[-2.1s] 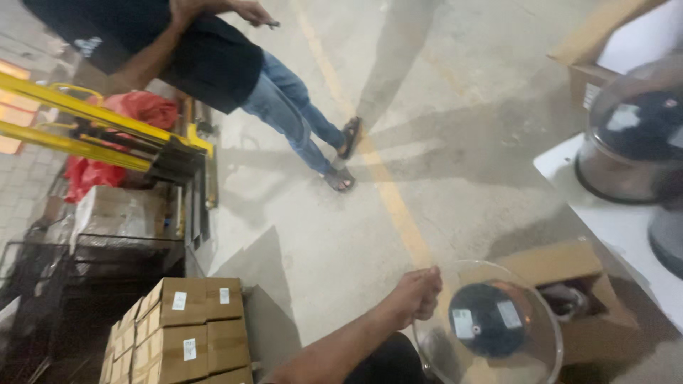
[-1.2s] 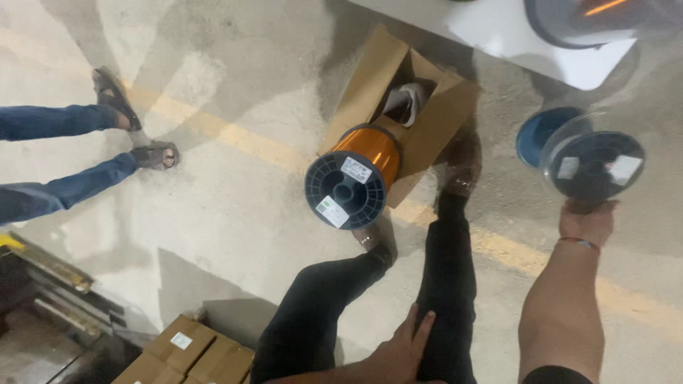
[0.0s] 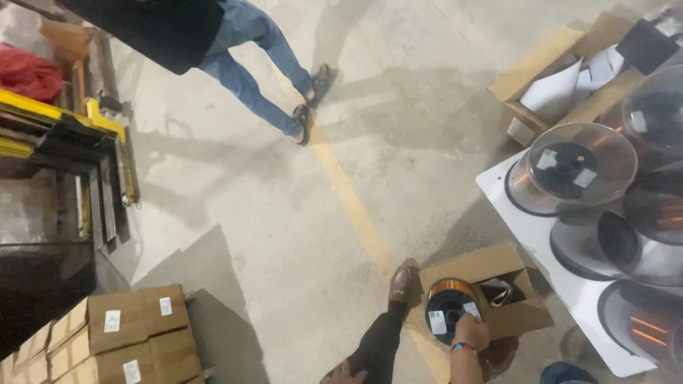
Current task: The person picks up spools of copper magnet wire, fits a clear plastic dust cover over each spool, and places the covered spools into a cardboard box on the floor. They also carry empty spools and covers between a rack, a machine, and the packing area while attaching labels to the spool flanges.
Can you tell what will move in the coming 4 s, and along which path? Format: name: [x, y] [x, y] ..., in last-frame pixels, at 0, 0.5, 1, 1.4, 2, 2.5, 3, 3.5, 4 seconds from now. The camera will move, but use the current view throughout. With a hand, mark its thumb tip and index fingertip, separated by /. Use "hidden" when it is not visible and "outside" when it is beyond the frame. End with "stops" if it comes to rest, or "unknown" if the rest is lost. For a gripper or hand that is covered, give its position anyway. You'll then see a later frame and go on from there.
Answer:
spool of copper wire with black flanges: [452, 307] [458, 314] [457, 322] outside outside outside [662, 249] [625, 256] [626, 262]
left hand: [364, 381]/[353, 358] [358, 320]/[355, 314] [412, 267]/[418, 260] [558, 302]/[581, 342] [405, 298]/[408, 320] [434, 362]/[446, 377] outside outside outside
right hand: [468, 306]/[471, 313] [465, 317]/[471, 319] [456, 310]/[448, 313] outside outside outside [674, 230]/[676, 228] [632, 243]/[633, 239] [627, 242]/[634, 241]

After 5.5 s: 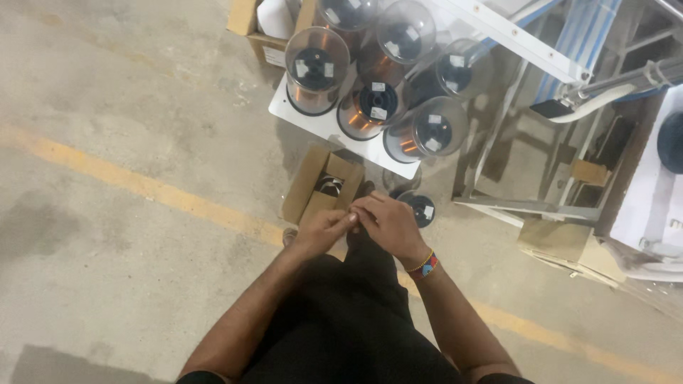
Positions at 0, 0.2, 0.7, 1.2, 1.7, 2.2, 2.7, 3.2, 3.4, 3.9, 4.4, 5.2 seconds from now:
clear round plastic lid: [414, 209] [414, 209] [414, 209] [414, 209] [414, 209] [418, 219] [417, 190] [372, 140] [332, 116] [326, 139] [337, 144] [335, 147]
left hand: [349, 216]/[349, 224] [339, 206]/[333, 216] [343, 138]/[344, 133] [390, 128]/[379, 114] [399, 111]/[393, 103] [392, 225]/[419, 231] [419, 195]/[431, 188] [338, 144]/[340, 127] [305, 131]/[301, 115] [304, 156]/[293, 141] [310, 170]/[298, 154] [299, 159]/[292, 140]
right hand: [358, 211]/[355, 207] [359, 202]/[357, 198] [344, 170]/[343, 166] [332, 169]/[333, 169] [343, 174]/[343, 172] [348, 218]/[349, 218] [370, 193]/[371, 190] [353, 194]/[351, 191] [359, 170]/[363, 148] [337, 178]/[351, 137] [351, 182]/[352, 138] [369, 177]/[352, 137]

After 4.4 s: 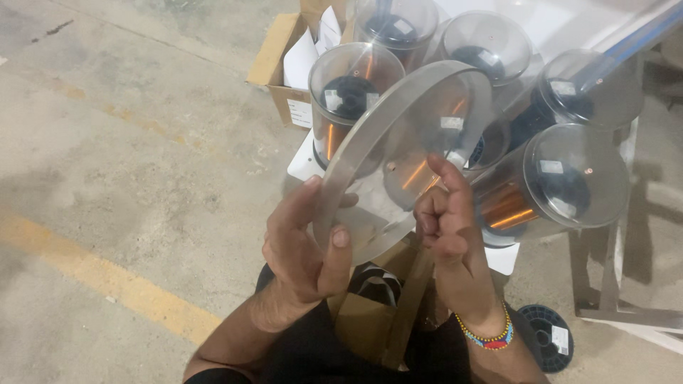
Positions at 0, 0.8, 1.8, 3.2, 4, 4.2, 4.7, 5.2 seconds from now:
clear round plastic lid: [402, 160] [396, 173] [385, 171] [386, 175] [495, 167] [505, 165] [481, 152] [504, 93]
left hand: [338, 223]/[309, 180] [314, 199]/[300, 156] [307, 197]/[294, 158] [310, 197]/[300, 161] [471, 265]/[457, 220] [455, 204]/[446, 168] [440, 143]/[444, 139] [357, 77]/[353, 72]
right hand: [455, 248]/[432, 158] [505, 235]/[430, 160] [481, 236]/[415, 170] [475, 234]/[414, 175] [474, 175]/[455, 147] [496, 174]/[472, 148] [467, 170]/[456, 140] [538, 94]/[534, 89]

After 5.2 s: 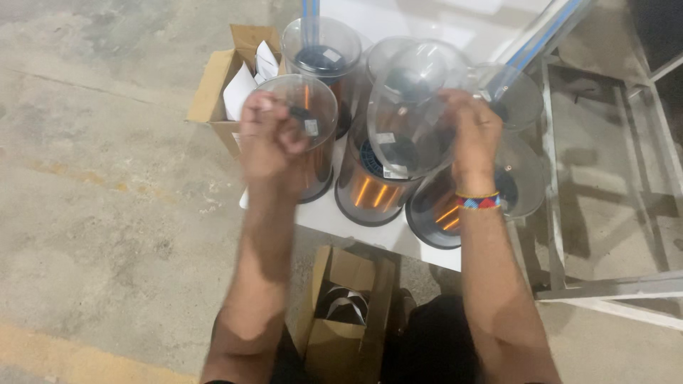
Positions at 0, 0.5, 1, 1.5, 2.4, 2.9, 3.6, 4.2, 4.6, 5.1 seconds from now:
clear round plastic lid: [418, 110] [402, 141] [394, 141] stops
left hand: [276, 110]/[271, 106] outside [24, 230]/[31, 236] [208, 217]/[211, 212] [305, 227]/[295, 234] [272, 241]/[277, 235] [349, 313]/[350, 290] [454, 73]/[447, 70] [334, 164]/[341, 159] [247, 148]/[269, 145]
right hand: [447, 108]/[443, 104] [439, 137]/[451, 141] [384, 137]/[388, 112] [284, 290]/[271, 266] [372, 219]/[372, 215] [328, 261]/[336, 259] [329, 252]/[329, 250] [365, 235]/[366, 217] [374, 208]/[375, 188] [338, 162]/[335, 158]

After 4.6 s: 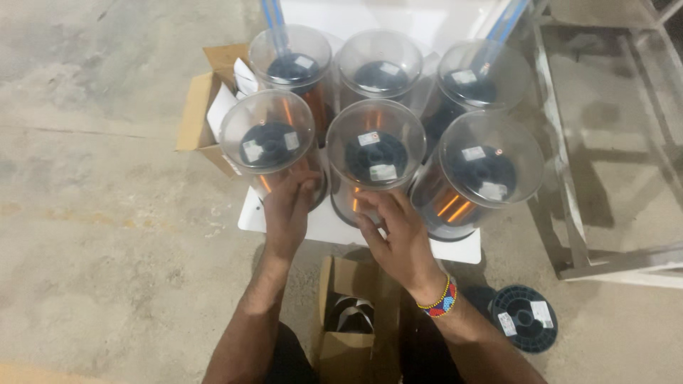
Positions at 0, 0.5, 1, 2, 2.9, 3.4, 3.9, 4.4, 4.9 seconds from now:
left hand: [310, 179]/[317, 173] [211, 182]/[233, 174] [317, 143]/[329, 136] [362, 133]/[369, 119] [320, 103]/[334, 96] [331, 98]/[334, 91] [381, 117]/[378, 110] [397, 34]/[387, 49] [472, 10]/outside
right hand: [354, 221]/[352, 200] [299, 185]/[296, 180] [334, 167]/[330, 160] [468, 160]/[391, 88] [392, 154]/[354, 108] [349, 164]/[367, 106] [395, 118]/[396, 103] [500, 45]/[481, 63] [491, 47]/[464, 70]

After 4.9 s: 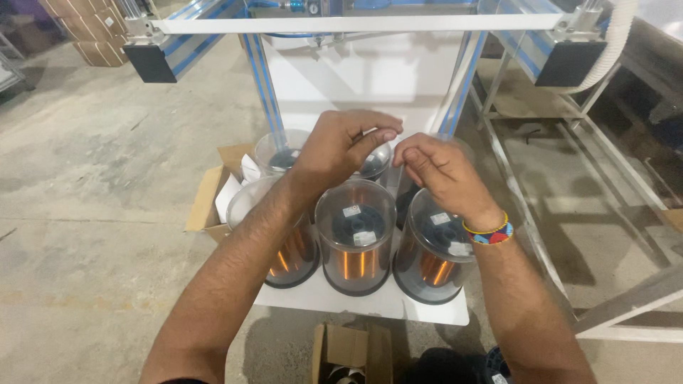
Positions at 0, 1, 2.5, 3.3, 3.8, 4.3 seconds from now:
left hand: [389, 132]/[396, 123] [348, 113]/[352, 113] [352, 123]/[351, 115] [357, 163]/[362, 151] [354, 134]/[370, 128] [352, 136]/[363, 138]
right hand: [407, 150]/[397, 163] [364, 113]/[378, 109] [370, 126]/[372, 119] [434, 155]/[432, 151] [392, 187]/[388, 187] [408, 133]/[388, 119]

